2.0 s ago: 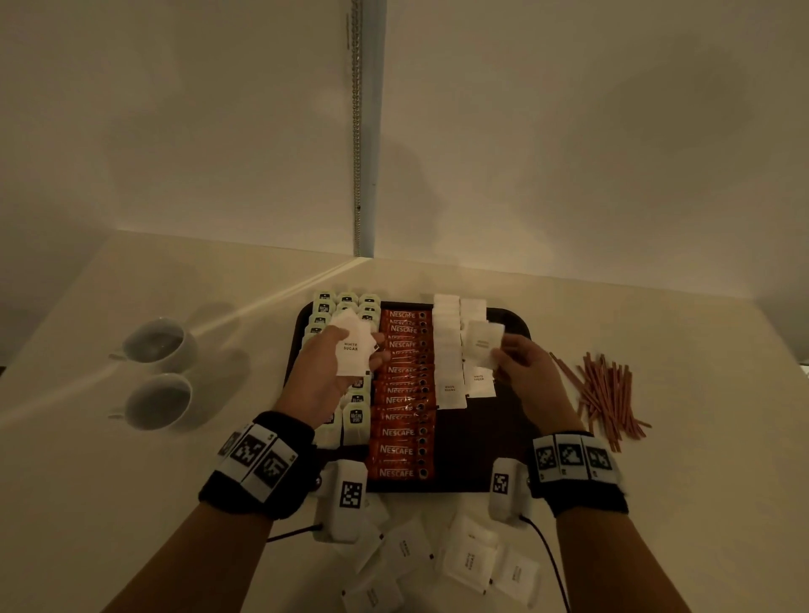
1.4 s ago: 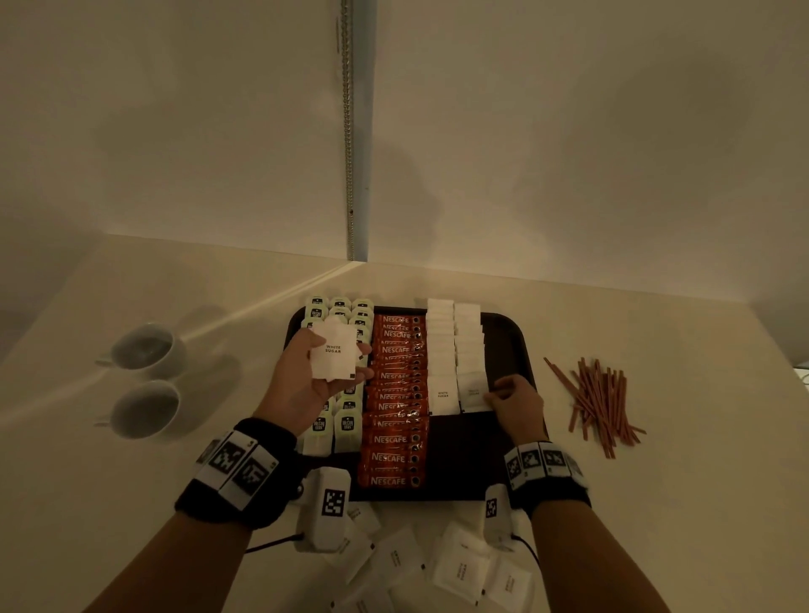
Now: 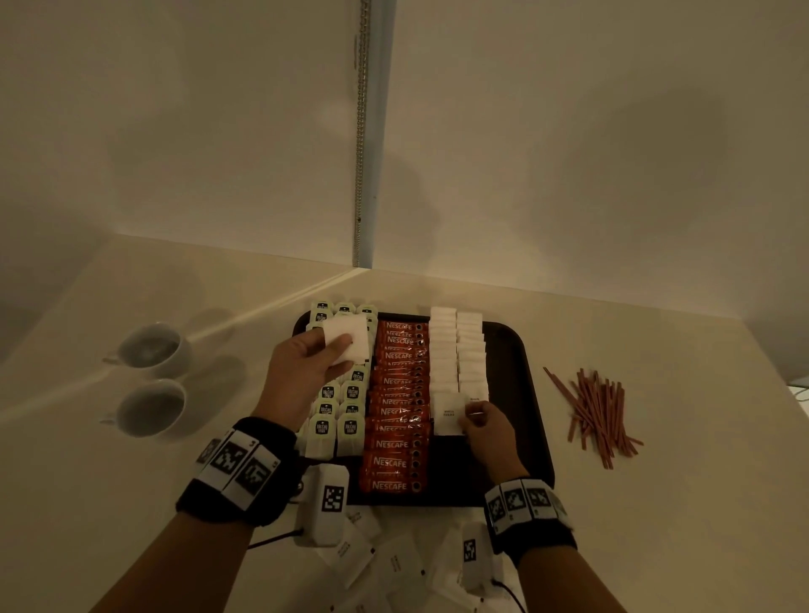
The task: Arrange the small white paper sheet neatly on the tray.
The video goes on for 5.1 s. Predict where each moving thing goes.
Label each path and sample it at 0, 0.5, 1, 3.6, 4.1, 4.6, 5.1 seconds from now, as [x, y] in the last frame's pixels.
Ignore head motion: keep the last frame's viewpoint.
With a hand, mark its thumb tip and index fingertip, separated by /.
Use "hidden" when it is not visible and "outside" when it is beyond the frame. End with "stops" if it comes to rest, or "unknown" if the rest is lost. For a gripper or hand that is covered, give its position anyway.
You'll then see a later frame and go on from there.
white sugar packet: [346, 337] [364, 338] [430, 342] [472, 417] hidden hidden hidden
white sugar packet: hidden hidden hidden [446, 556] [379, 381] [391, 346] [400, 346]
left hand: [346, 336]/[347, 324] [358, 347]/[359, 330] [385, 363]/[378, 340] [78, 588]/[108, 580] [358, 379]/[375, 368] [382, 329]/[399, 325] [385, 323]/[394, 319]
right hand: [461, 418]/[464, 407] [451, 403]/[460, 398] [442, 349]/[435, 347] [437, 579]/[444, 522] [389, 372]/[380, 345] [396, 348]/[412, 328] [416, 345]/[411, 343]

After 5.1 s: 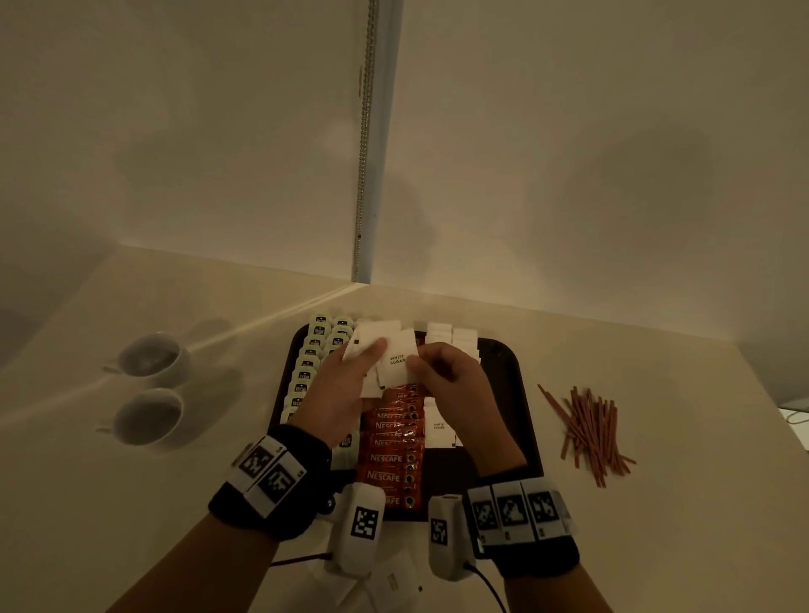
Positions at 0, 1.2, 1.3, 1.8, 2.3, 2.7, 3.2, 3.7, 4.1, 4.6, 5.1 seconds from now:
white sugar packet: [397, 359] [442, 436] [441, 435] [440, 438] [440, 438] [440, 438] [440, 438] [440, 438] [440, 438] hidden hidden
white sugar packet: [369, 340] [352, 360] [355, 359] [401, 355] [471, 431] [470, 435] [471, 438] stops
white sugar packet: hidden hidden hidden [354, 377] [347, 379] [352, 381] [378, 385] [394, 367] [436, 376] [445, 445] [440, 449]
left hand: [383, 337]/[391, 333] [351, 349]/[363, 342] [357, 351]/[363, 341] [354, 354]/[372, 349] [343, 360]/[361, 356] [345, 363]/[371, 361] [379, 361]/[379, 362] [375, 353]/[369, 352] [344, 355]/[351, 338] [341, 357]/[346, 351] [360, 375]/[358, 352]
right hand: [412, 359]/[408, 357] [454, 438]/[461, 432] [450, 424]/[457, 420] [413, 363]/[409, 361] [487, 437]/[484, 429] [484, 440]/[493, 438] [398, 369]/[394, 367] [396, 381]/[401, 363] [445, 386]/[443, 383] [453, 450]/[457, 441] [443, 433]/[451, 431]

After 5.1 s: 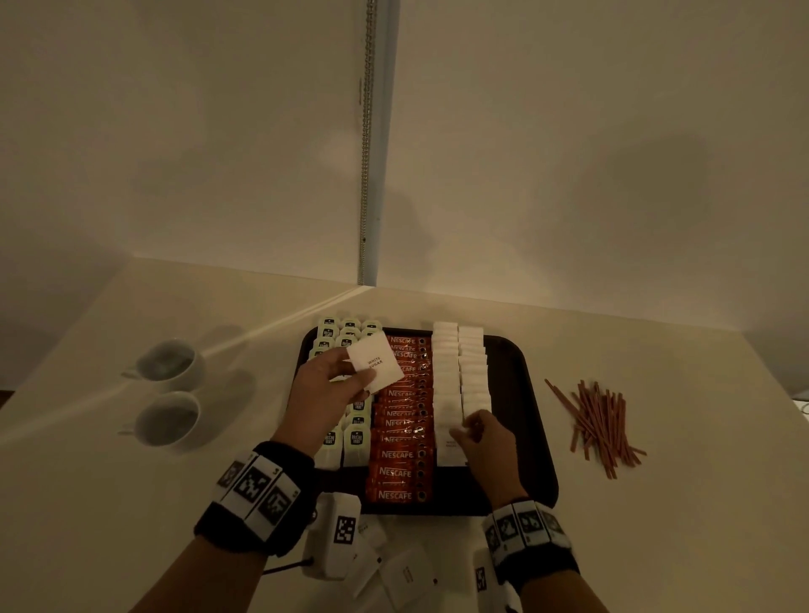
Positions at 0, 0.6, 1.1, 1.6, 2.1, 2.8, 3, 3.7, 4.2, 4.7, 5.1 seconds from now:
white sugar packet: [374, 361] [467, 385] [483, 443] [480, 446] [483, 449] [483, 449] [483, 449] [483, 449] [483, 449] [483, 449] hidden
white sugar packet: hidden hidden hidden hidden hidden hidden [408, 539] [418, 408] [432, 384] [461, 383] [458, 455]
left hand: [369, 372]/[366, 350] [352, 397]/[358, 390] [186, 521]/[206, 512] [179, 544]/[196, 536] [367, 588]/[381, 514] [333, 599]/[338, 540] [340, 589]/[336, 556] [405, 397]/[406, 378] [420, 400]/[412, 375] [387, 385]/[375, 354] [373, 377]/[362, 347]
right hand: [452, 429]/[460, 427] [481, 394]/[476, 389] [498, 448]/[500, 441] [485, 444]/[499, 440] outside/[402, 527] [404, 605]/[406, 560] [414, 529]/[406, 509] [442, 394]/[441, 382] [439, 369]/[440, 353] [469, 379]/[464, 370] [465, 459]/[472, 442]

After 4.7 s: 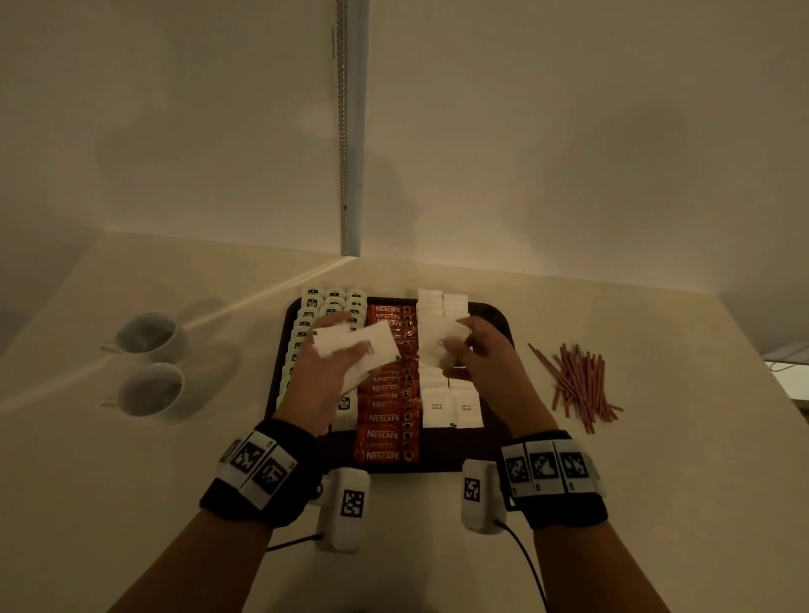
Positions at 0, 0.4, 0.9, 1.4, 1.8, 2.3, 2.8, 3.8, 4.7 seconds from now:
white sugar packet: [441, 341] [441, 415] [436, 419] [436, 420] [436, 420] [436, 420] [436, 420] [436, 420] hidden
white sugar packet: [373, 345] [361, 337] [357, 340] [375, 348] [386, 340] [462, 369] [469, 419] [465, 422] hidden
white sugar packet: [331, 340] [318, 333] [315, 335] [331, 331] [342, 328] [334, 349] [342, 345] [401, 334] [440, 434]
white sugar packet: hidden hidden hidden hidden hidden hidden hidden [355, 342] [329, 357]
left hand: [369, 347]/[356, 317] [354, 339]/[343, 311] [346, 336]/[339, 313] [367, 333]/[351, 310] [379, 335]/[366, 311] [334, 334]/[356, 334] [333, 333]/[357, 331] [388, 351]/[384, 332] [326, 341]/[330, 332]
right hand: [449, 339]/[445, 331] [449, 419]/[455, 404] [443, 422]/[456, 403] [377, 365]/[384, 328] [403, 342]/[399, 340] [471, 373]/[468, 365] [480, 421]/[487, 415] [398, 339]/[399, 314] [450, 430]/[452, 422]

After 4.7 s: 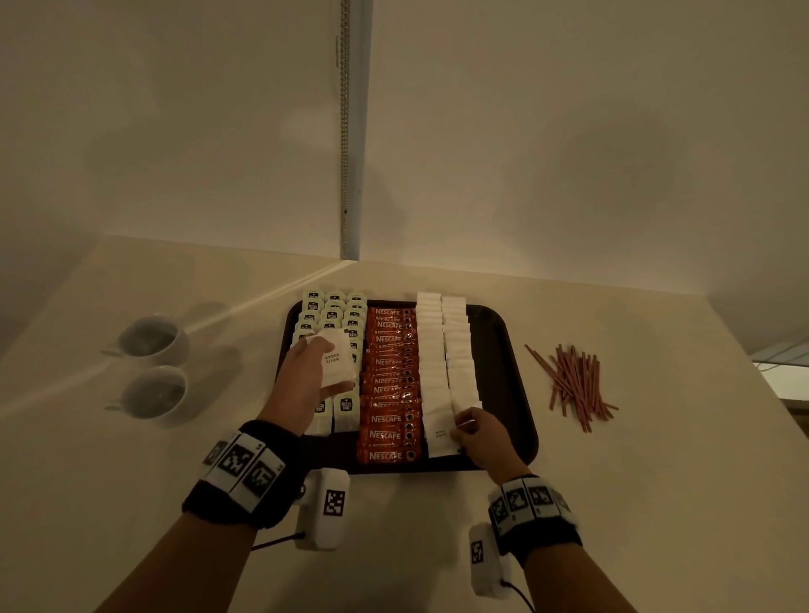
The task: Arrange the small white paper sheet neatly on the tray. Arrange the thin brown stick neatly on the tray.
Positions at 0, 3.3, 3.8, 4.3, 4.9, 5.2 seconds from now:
bunch of thin brown sticks: [576, 382] hidden hidden hidden [438, 217] [421, 222]

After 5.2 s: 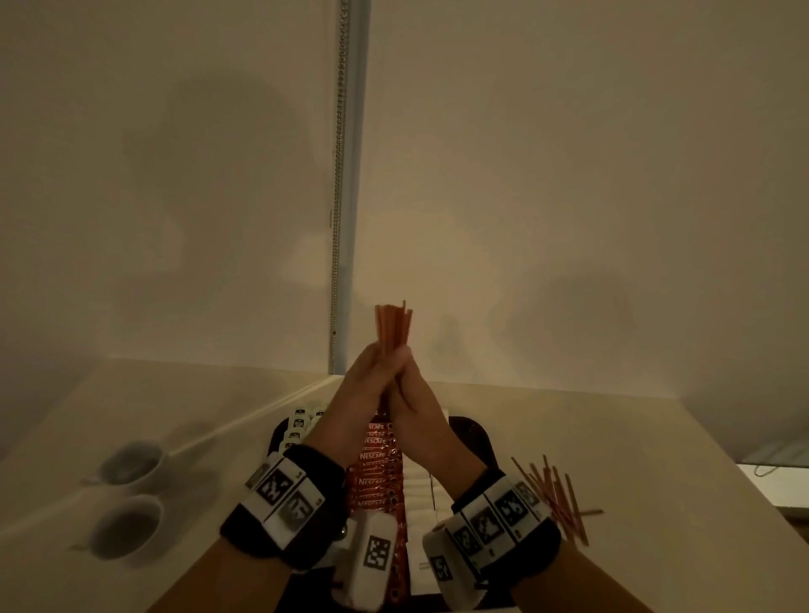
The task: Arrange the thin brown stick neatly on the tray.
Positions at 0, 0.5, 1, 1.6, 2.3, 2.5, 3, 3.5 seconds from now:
bunch of thin brown sticks: [392, 354] [364, 361] [382, 406] [392, 388] [457, 396] [492, 442] hidden hidden
left hand: [402, 345]/[418, 340] [377, 337]/[387, 350] [400, 372]/[414, 381] [410, 360]/[413, 368] [376, 455]/[388, 460] [260, 525]/[273, 527] unknown
right hand: [377, 371]/[369, 347] [399, 348]/[401, 338] [377, 462]/[354, 339] [391, 333]/[376, 355] [446, 372]/[441, 378] [479, 427]/[474, 432] unknown

